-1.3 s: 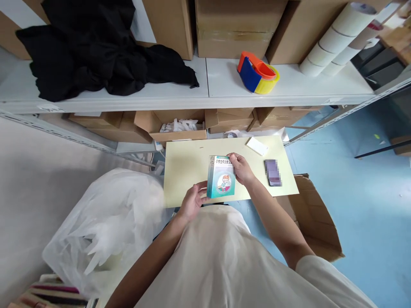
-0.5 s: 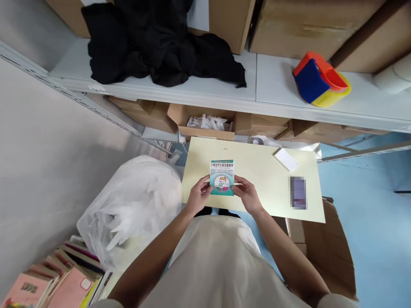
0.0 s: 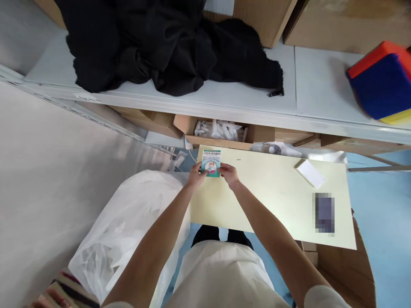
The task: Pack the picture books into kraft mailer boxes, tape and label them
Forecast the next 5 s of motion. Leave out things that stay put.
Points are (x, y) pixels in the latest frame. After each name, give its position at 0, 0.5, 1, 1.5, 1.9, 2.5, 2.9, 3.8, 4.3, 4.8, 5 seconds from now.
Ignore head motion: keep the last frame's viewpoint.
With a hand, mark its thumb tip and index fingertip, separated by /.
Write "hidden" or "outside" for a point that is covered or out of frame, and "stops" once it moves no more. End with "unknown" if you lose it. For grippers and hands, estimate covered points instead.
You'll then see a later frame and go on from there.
orange and blue tape dispenser: (382, 83) (382, 83) (382, 83) (382, 83) (374, 94) (309, 200) (293, 195) stops
left hand: (206, 172)/(205, 165) (202, 170)/(203, 161) (215, 178)/(214, 166) outside/(369, 100) outside/(395, 86) (312, 215)/(302, 196) (292, 206)/(286, 192) (265, 223)/(260, 209) (143, 277)/(137, 264) (144, 283)/(149, 269) (134, 275)/(134, 262)
right hand: (215, 169)/(217, 164) (212, 164)/(212, 163) (259, 194)/(260, 188) outside outside (328, 217)/(324, 204) (307, 209)/(305, 200) (286, 212)/(280, 203) (164, 253)/(150, 251) (154, 260)/(158, 250) (136, 261)/(124, 254)

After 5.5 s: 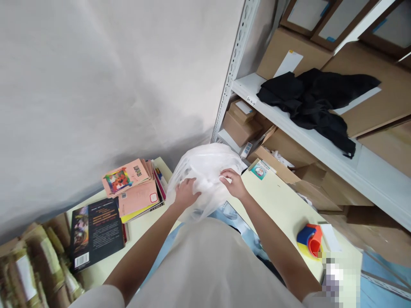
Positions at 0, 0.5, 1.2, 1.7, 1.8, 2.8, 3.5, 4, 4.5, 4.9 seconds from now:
small teal picture book: (259, 170) (259, 170) (259, 170) (259, 170) (259, 170) (259, 170) (259, 170) (263, 173) (267, 176) (280, 220)
white foam wrapping sheet: (207, 185) (222, 179) (352, 177) (310, 204) (310, 208) (270, 208) (261, 205) (269, 205) stops
left hand: (199, 192)/(197, 181) (215, 175)/(212, 178) (277, 184)/(286, 166) (294, 181)/(289, 171) (289, 186)/(288, 170) (254, 212)/(255, 197) (246, 204)/(242, 189) unknown
right hand: (220, 177)/(219, 178) (250, 163)/(245, 161) (373, 188)/(352, 177) unknown

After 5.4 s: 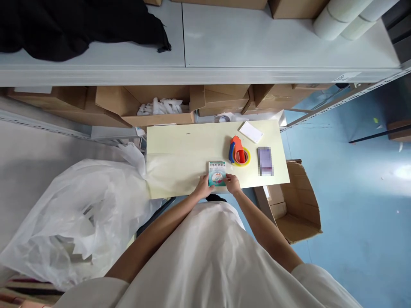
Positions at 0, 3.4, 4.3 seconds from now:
white foam wrapping sheet: (183, 174) (197, 171) (189, 172)

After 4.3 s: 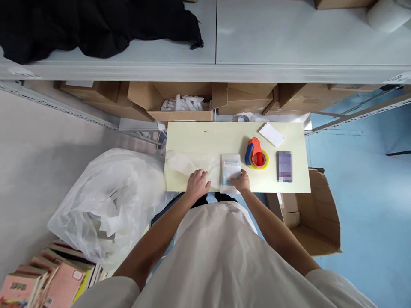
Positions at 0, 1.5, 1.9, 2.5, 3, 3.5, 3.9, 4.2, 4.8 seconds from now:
small teal picture book: (231, 169) (217, 170) (205, 168) (201, 167) (180, 134) (175, 135) stops
white foam wrapping sheet: (205, 169) (204, 167) (200, 168) (201, 168) (179, 135) stops
right hand: (232, 180)/(239, 171) (219, 177)/(221, 175) (201, 175)/(205, 170) (204, 178)/(207, 171) (182, 147)/(185, 138) (186, 153)/(190, 146) (183, 186)/(184, 181) (156, 241)/(160, 232) outside

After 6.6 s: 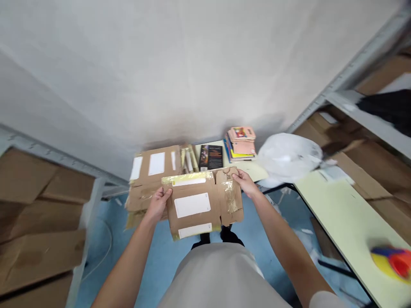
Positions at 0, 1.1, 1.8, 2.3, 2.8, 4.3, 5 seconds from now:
kraft mailer box with white labels: (202, 203) (398, 219) (394, 214) (387, 214) (387, 209) (375, 208) (373, 208)
left hand: (173, 190)/(173, 188) (381, 190)/(379, 191) (381, 192)/(378, 194) (372, 193)/(373, 190) (388, 197)/(380, 195) (363, 193)/(368, 184) (366, 192)/(369, 185)
right hand: (232, 175)/(230, 170) outside outside outside outside (403, 228)/outside (402, 230)/(410, 225)

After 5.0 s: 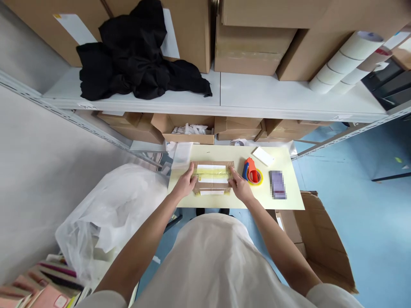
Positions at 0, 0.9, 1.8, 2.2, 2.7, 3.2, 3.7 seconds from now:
orange and blue tape dispenser: (252, 172) (252, 172) (252, 172) (252, 172) (251, 170) (233, 171) (228, 175)
kraft mailer box with white labels: (213, 177) (212, 182) (220, 181) (222, 178) (222, 179) (220, 185) (215, 189)
left hand: (196, 177)/(193, 162) (195, 179)/(193, 164) (206, 181)/(204, 165) (218, 188)/(216, 174) (216, 189)/(216, 175) (215, 195)/(215, 181) (211, 177)/(214, 174)
right hand: (231, 180)/(231, 167) (231, 185)/(231, 173) (240, 184)/(239, 173) (238, 182)/(238, 171) (243, 174)/(246, 175) (240, 166)/(248, 174) (233, 170)/(243, 176)

